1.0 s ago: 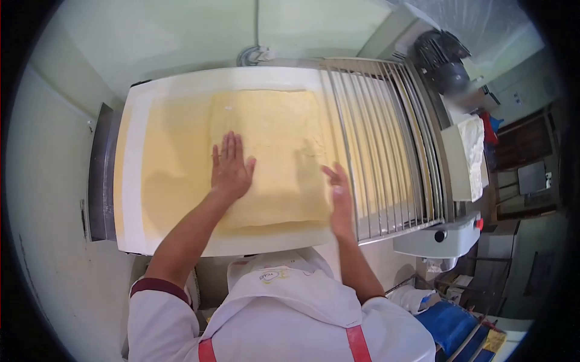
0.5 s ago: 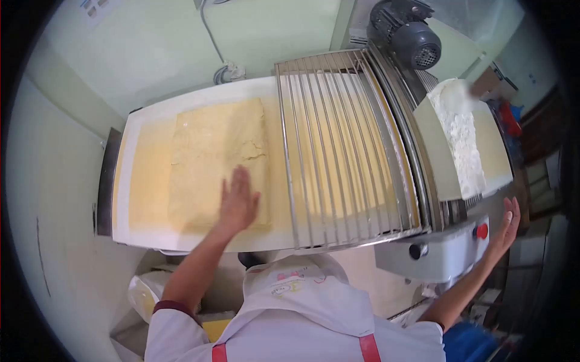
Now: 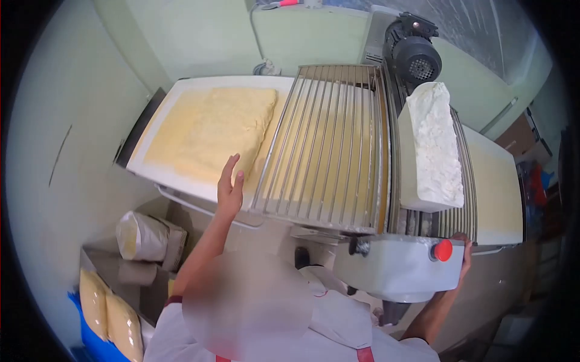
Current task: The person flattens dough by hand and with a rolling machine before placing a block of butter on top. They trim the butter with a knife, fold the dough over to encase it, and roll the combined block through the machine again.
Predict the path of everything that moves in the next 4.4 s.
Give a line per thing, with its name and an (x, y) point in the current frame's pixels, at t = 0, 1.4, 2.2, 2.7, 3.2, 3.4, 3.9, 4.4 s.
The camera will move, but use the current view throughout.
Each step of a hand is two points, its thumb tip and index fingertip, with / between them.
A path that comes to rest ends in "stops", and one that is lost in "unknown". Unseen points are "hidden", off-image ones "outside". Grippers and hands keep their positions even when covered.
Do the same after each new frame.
gray dough sheeter adjustment lever: (393, 312) (392, 311) (392, 311) (390, 305) (386, 306) (385, 307) (383, 306) (386, 302)
left hand: (243, 174)/(238, 158) (409, 321)/(406, 315) (408, 318)/(409, 317) (403, 316)/(397, 313) (401, 313)/(394, 311) (401, 313)/(394, 313) (400, 313)/(393, 312) (397, 314)/(386, 310)
right hand: (472, 240)/(457, 243) (456, 296)/(457, 292) (346, 274)/(344, 256) (340, 263)/(344, 249) (393, 307)/(380, 302) (442, 301)/(436, 302) (462, 259)/(457, 242) (462, 250)/(450, 237)

